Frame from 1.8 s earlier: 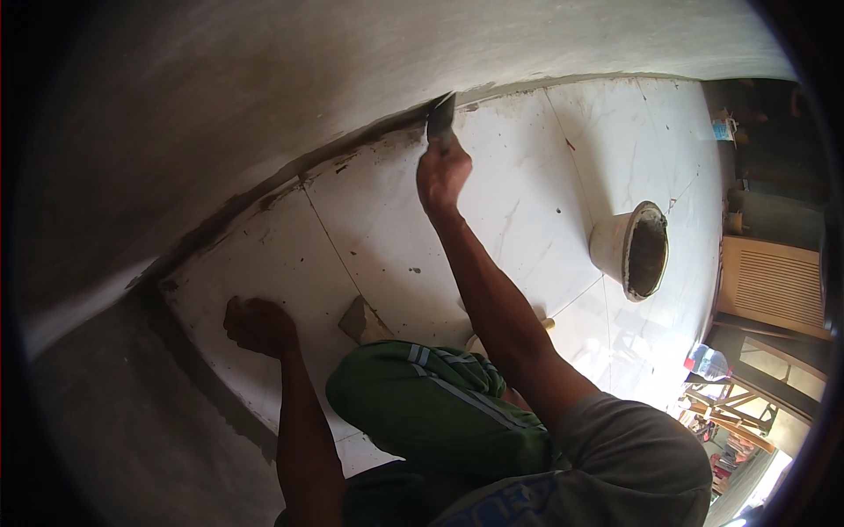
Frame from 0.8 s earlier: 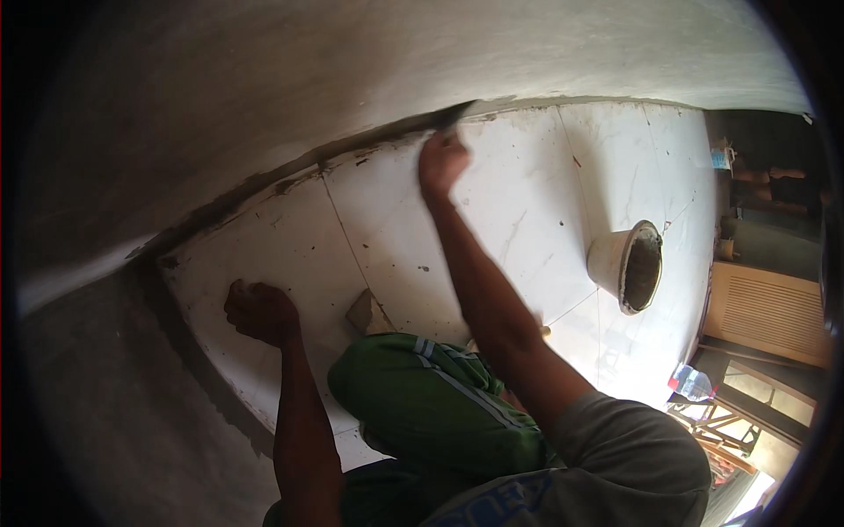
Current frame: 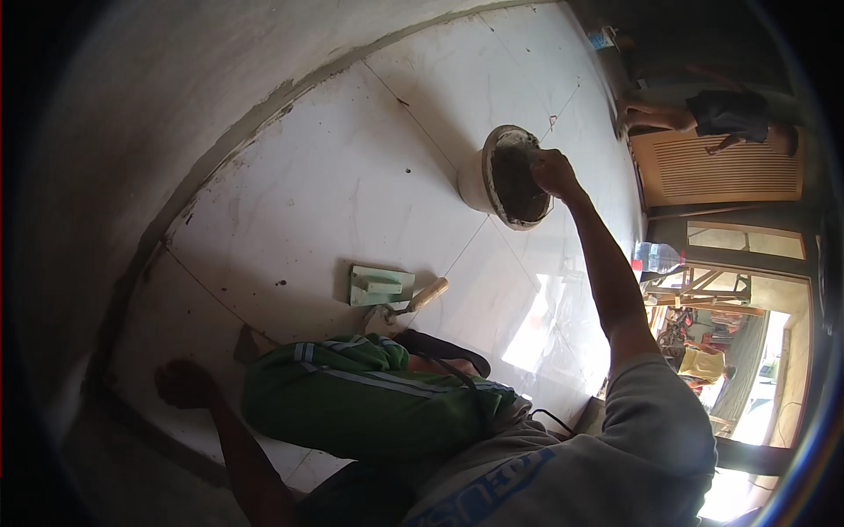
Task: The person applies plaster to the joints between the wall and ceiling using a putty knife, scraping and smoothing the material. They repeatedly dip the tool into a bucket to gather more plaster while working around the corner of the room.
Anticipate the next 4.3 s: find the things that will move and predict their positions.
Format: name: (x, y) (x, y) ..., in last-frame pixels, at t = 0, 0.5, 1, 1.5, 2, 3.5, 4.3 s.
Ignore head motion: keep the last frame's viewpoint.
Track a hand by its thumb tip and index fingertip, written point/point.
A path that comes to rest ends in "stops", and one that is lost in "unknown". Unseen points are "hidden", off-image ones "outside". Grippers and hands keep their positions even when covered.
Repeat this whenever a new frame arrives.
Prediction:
metal putty knife: (524, 158) (500, 155) (464, 150) (318, 75) (382, 241) (351, 79) (369, 63)
right hand: (531, 161)/(529, 156) (516, 179)/(516, 174) (509, 151)/(485, 142) (315, 57)/(320, 58) (412, 231)/(390, 231) (367, 72)/(363, 70) (382, 57)/(380, 54)

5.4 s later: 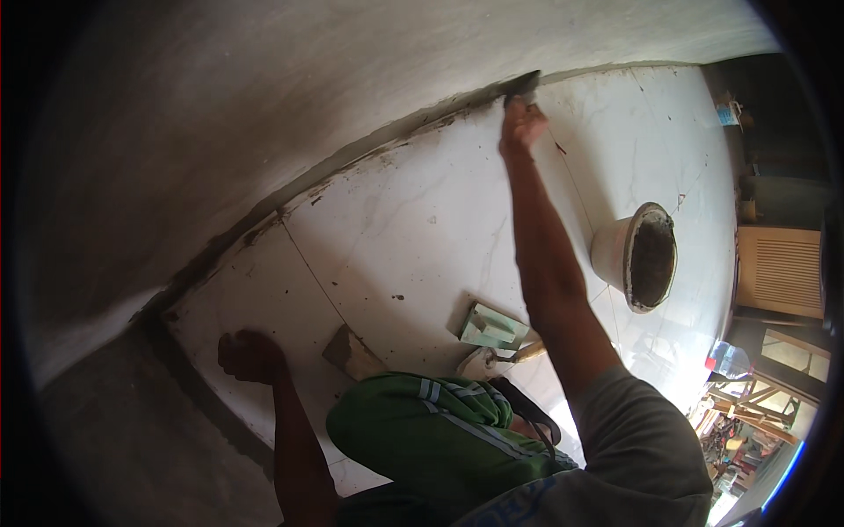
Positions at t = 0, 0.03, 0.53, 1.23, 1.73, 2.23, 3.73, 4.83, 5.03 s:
metal putty knife: (522, 88) (524, 88) (481, 118) (560, 92) (469, 104) (369, 147) (518, 87) (321, 265) (426, 272)
right hand: (515, 95)/(509, 104) (509, 98)/(503, 107) (489, 126)/(484, 133) (546, 101)/(543, 108) (462, 118)/(465, 112) (358, 169)/(372, 149) (508, 98)/(508, 98) (332, 290)/(331, 291) (444, 288)/(434, 285)

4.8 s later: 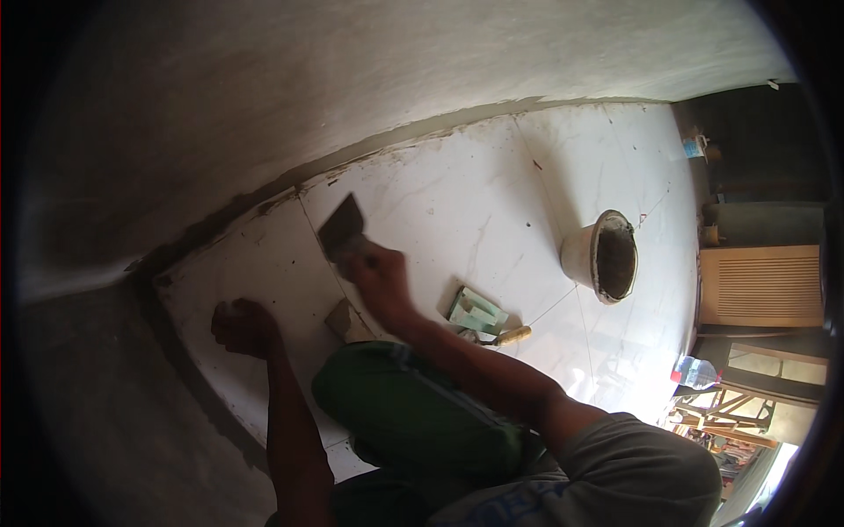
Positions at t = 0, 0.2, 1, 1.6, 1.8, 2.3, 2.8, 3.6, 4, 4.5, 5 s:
metal putty knife: (344, 232) (437, 245) (605, 276) (604, 239) (596, 241) (631, 255) (417, 254) (170, 291) (148, 283) (179, 289) (163, 287)
left hand: (237, 302)/(220, 306) (239, 302)/(224, 304) (662, 393)/(665, 332) (412, 338)/(418, 292) (308, 386)/(301, 349) (295, 389)/(282, 367) (262, 358)/(240, 343) (274, 357)/(250, 348) (293, 350)/(254, 350) (276, 354)/(250, 348) (301, 356)/(256, 351)
right hand: (352, 255)/(348, 258) (451, 259)/(441, 258) (631, 287)/(623, 278) (607, 243)/(605, 231) (598, 251)/(591, 241) (649, 252)/(637, 239) (447, 224)/(425, 220) (172, 283)/(174, 288) (151, 292)/(156, 290) (183, 281)/(186, 292) (165, 283)/(167, 289)

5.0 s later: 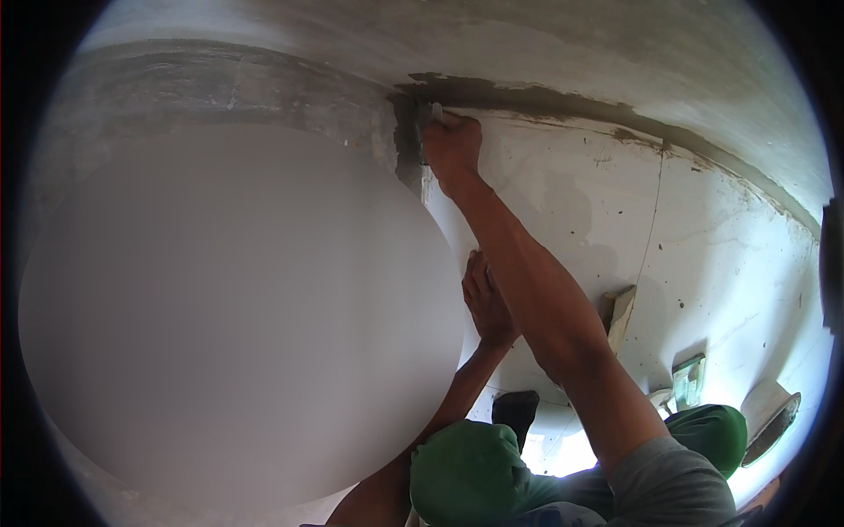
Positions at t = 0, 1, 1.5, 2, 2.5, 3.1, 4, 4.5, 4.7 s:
metal putty knife: (426, 124) (413, 143) (445, 160) (458, 136) (411, 115) (405, 114) (406, 142) (404, 226) (426, 262)
left hand: (530, 290)/(488, 252) (516, 278)/(493, 252) (513, 277)/(491, 251) (513, 277)/(490, 250) (517, 278)/(489, 249) (515, 269)/(495, 262) (520, 280)/(489, 248) (512, 276)/(490, 251) (498, 273)/(477, 251)
right hand: (432, 122)/(428, 128) (416, 158)/(417, 170) (459, 162)/(454, 160) (472, 151)/(469, 138) (438, 143)/(429, 125) (429, 137)/(414, 115) (430, 165)/(415, 145) (433, 253)/(418, 237) (449, 279)/(436, 266)

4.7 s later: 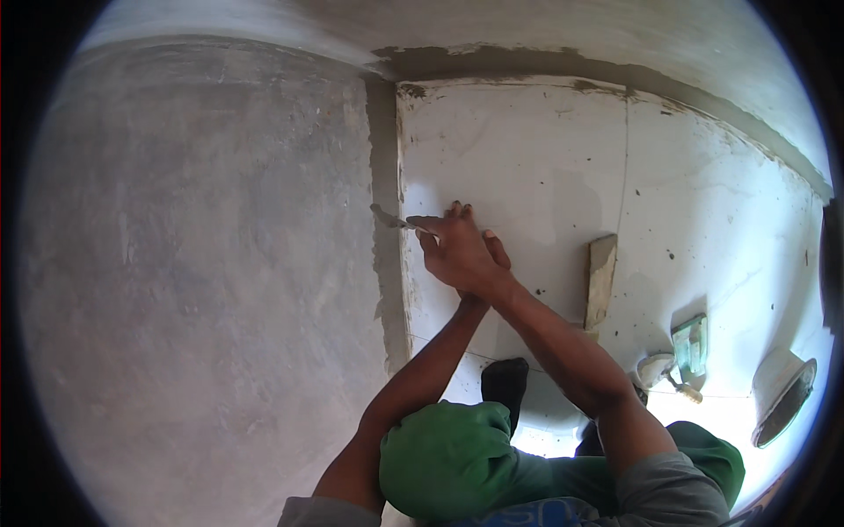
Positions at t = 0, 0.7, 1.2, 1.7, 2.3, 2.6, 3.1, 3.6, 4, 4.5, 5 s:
metal putty knife: (394, 220) hidden (754, 420) (754, 435) (776, 419) (760, 407) (737, 423) (747, 433) (737, 444) (713, 459) (777, 401)
left hand: (473, 235)/(450, 213) (455, 201)/(445, 183) (647, 259)/(639, 244) (579, 302)/(575, 286) (619, 328)/(623, 303) (612, 352)/(616, 329) (618, 352)/(622, 331) (616, 354)/(620, 334) (616, 346)/(618, 328) (614, 344)/(615, 325) (605, 340)/(606, 329)

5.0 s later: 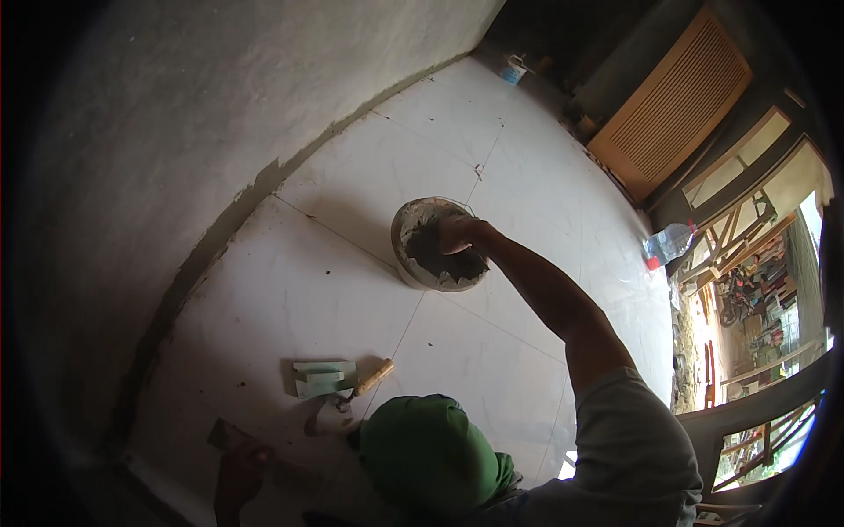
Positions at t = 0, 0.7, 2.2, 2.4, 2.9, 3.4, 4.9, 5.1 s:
metal putty knife: (434, 242) (437, 242) (338, 259) (295, 262) (305, 181) (307, 170) (338, 142) (338, 138)
left hand: (264, 458)/(265, 452) (265, 454)/(263, 446) (245, 450)/(241, 441) (248, 409)/(244, 394) (251, 305)/(232, 298) (252, 314)/(230, 308) stops
right hand: (443, 241)/(442, 238) (438, 246)/(432, 247) (358, 246)/(342, 241) (313, 251)/(302, 249) (312, 175)/(314, 175) (315, 161)/(318, 166) (342, 136)/(342, 143) (341, 137)/(340, 146)

